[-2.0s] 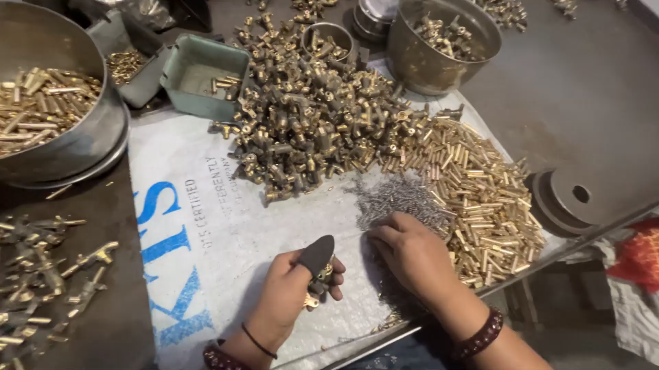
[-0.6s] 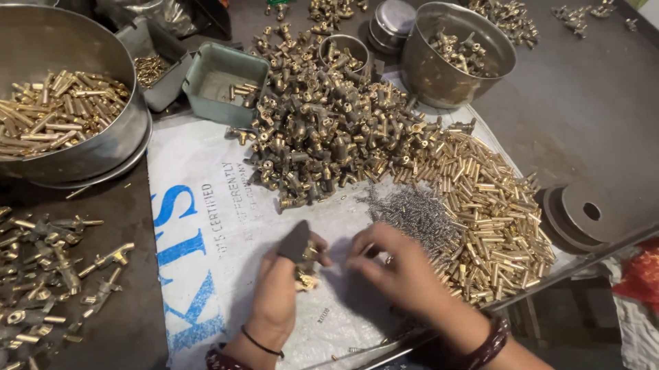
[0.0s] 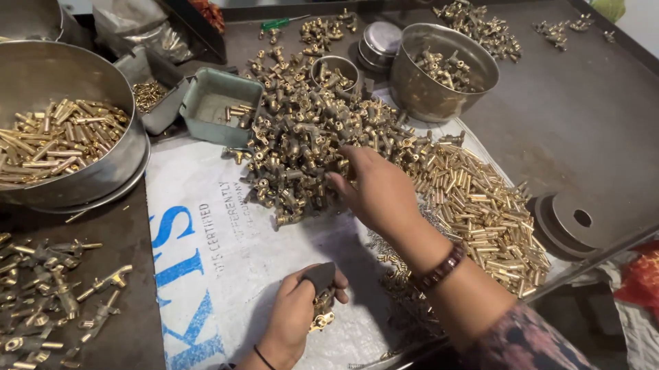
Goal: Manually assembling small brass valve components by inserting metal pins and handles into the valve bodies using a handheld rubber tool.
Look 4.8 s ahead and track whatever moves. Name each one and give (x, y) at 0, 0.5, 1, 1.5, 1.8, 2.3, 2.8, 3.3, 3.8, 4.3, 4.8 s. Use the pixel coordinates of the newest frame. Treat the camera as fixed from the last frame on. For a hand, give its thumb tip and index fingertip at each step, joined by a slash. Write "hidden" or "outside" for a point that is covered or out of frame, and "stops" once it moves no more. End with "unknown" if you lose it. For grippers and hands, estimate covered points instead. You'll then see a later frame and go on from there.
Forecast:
bunch of brass valves: (322, 309) (310, 304) (318, 315) (326, 326) (323, 325) (323, 328) (323, 331) (323, 335) (317, 319) (321, 328) (330, 339)
brass valve body: hidden hidden (328, 283) (328, 277) (330, 274) (341, 288) (339, 300) (331, 294) (322, 288) hidden hidden
brass pin: hidden hidden hidden hidden hidden (353, 267) (349, 284) hidden hidden hidden hidden
left hand: (321, 276)/(340, 284) (305, 265)/(319, 255) (342, 295)/(340, 278) (342, 287)/(349, 275) (343, 284)/(352, 271) (357, 299)/(358, 294) (357, 310)/(364, 300) (342, 293)/(355, 304) (308, 257)/(337, 286) (321, 281)/(336, 286) (351, 291)/(364, 293)
right hand: (332, 180)/(344, 160) (381, 220)/(376, 205) (348, 260)/(348, 249) (385, 229)/(385, 217) (453, 212)/(455, 204) (367, 261)/(360, 252) (358, 287)/(357, 266) (365, 286)/(359, 247) (370, 284)/(370, 270) (343, 290)/(350, 281) (353, 231)/(341, 215)

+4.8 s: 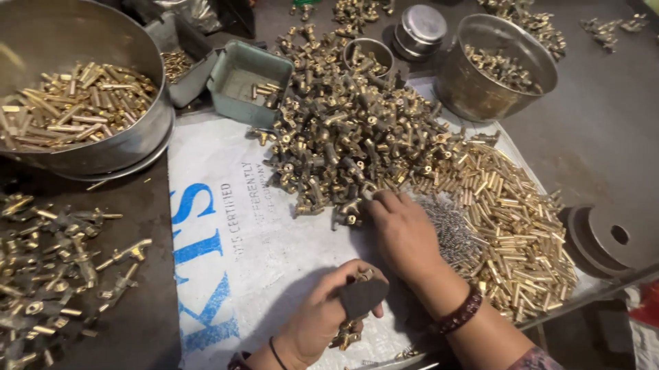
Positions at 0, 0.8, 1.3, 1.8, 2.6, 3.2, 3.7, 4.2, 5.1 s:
brass valve body: hidden (425, 251) (355, 274) (353, 265) (359, 272) (361, 277) (356, 274) (350, 270) (365, 292)
left hand: (372, 284)/(385, 287) (75, 244)/(32, 215) (360, 291)/(376, 269) (365, 279)/(369, 269) (364, 289)/(375, 279) (374, 284)/(373, 270) (368, 298)/(384, 281) (366, 282)/(375, 273) (383, 311)/(392, 296)
right hand: (375, 223)/(365, 205) (433, 260)/(435, 240) (428, 233)/(425, 221) (383, 217)/(387, 207) (386, 274)/(376, 257) (426, 253)/(421, 243) (411, 242)/(411, 231) (476, 198)/(479, 187) (386, 273)/(393, 272)

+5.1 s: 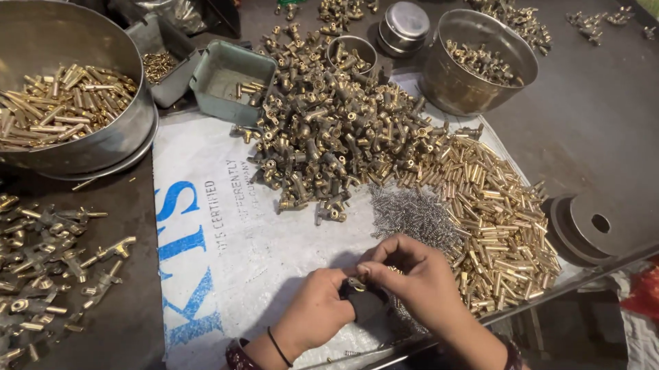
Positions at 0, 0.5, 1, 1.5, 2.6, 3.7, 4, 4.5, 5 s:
brass valve body: (350, 287) (353, 290) (338, 294) (335, 287) hidden hidden hidden hidden hidden
brass valve body: (331, 212) (331, 212) (331, 212) (331, 212) (321, 246) (335, 253) (337, 255) (346, 266) (344, 301)
left hand: (368, 305)/(378, 290) (348, 273)/(367, 291) (350, 267)/(364, 283) (332, 250)/(348, 280) (335, 258)/(342, 249) (340, 274)/(354, 246) (339, 279)/(357, 254) (348, 284)/(359, 271) (349, 277)/(359, 268)
right hand: (370, 267)/(378, 266) (381, 271)/(383, 258) (386, 255)/(390, 249) (356, 281)/(354, 267) (367, 285)/(367, 269) (434, 186)/(428, 177) (424, 191)/(426, 186) (378, 249)/(373, 235) (362, 281)/(362, 264)

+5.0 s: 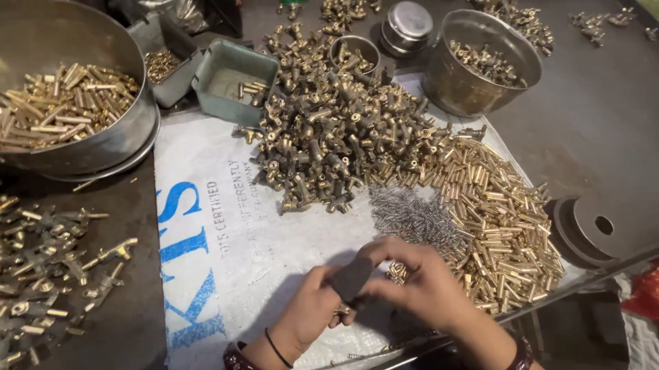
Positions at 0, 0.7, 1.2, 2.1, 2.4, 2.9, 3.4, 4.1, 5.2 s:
brass valve body: (345, 303) (334, 280) (342, 286) (339, 276) (339, 282) (338, 276) (341, 279) (345, 290) (337, 288)
left hand: (350, 280)/(361, 270) (327, 260)/(347, 276) (337, 249)/(350, 276) (328, 252)/(352, 267) (335, 262)/(354, 272) (328, 259)/(349, 268) (336, 249)/(352, 269) (350, 264)/(362, 276) (335, 256)/(350, 282)
right hand: (364, 284)/(364, 267) (388, 256)/(390, 251) (355, 280)/(357, 266) (360, 279)/(359, 270) (360, 281)/(358, 271) (356, 277)/(353, 271) (362, 276)/(361, 260) (371, 269)/(370, 258) (361, 283)/(356, 268)

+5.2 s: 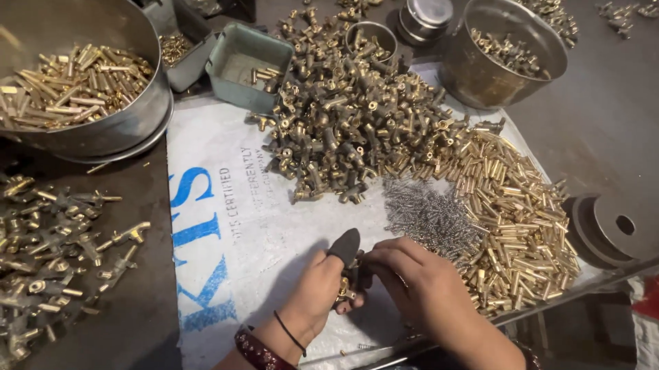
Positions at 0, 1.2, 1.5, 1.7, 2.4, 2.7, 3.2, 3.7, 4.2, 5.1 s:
brass valve body: hidden (392, 206) (320, 221) (321, 220) (337, 238) (367, 267) (366, 271) (345, 263) (353, 258) (361, 277)
left hand: (347, 245)/(362, 272) (362, 257)/(369, 245) (342, 236)/(341, 214) (339, 231)/(336, 220) (344, 249)/(348, 231) (372, 285)/(383, 262) (377, 288)/(387, 272) (363, 277)/(371, 263) (367, 270)/(376, 260) (379, 296)/(385, 287)
right hand: (375, 273)/(370, 258) (418, 201)/(413, 191) (394, 294)/(386, 283) (388, 313)/(373, 295) (413, 252)/(409, 232) (423, 259)/(417, 237) (394, 268)/(390, 250) (377, 290)/(369, 261) (476, 195)/(480, 185) (388, 276)/(385, 255)

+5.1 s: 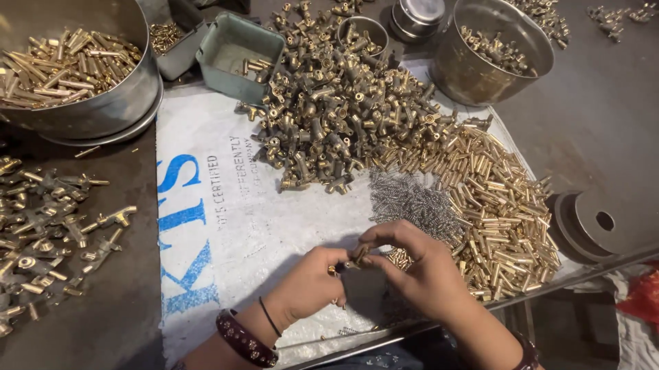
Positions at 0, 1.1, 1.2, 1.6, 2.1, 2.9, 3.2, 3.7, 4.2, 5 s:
brass valve body: (345, 265) (329, 254) (330, 259) hidden hidden hidden hidden hidden hidden hidden
brass valve body: hidden hidden hidden (366, 177) (357, 204) (340, 248) (342, 252) (343, 247) (346, 257) (350, 266)
left hand: (362, 284)/(368, 276) (322, 233)/(337, 241) (323, 238)/(337, 241) (334, 242)/(347, 241) (335, 246)/(353, 239) (354, 259)/(357, 249) (353, 265)/(358, 250) (357, 255)/(355, 249) (362, 263)/(356, 265) (358, 286)/(366, 279)
right hand: (369, 263)/(367, 243) (346, 256)/(348, 241) (345, 256)/(346, 240) (358, 184)/(364, 175) (386, 198)/(380, 181) (369, 240)/(364, 225) (363, 254)/(361, 243) (460, 187)/(464, 184) (453, 198)/(460, 190) (374, 257)/(368, 239)

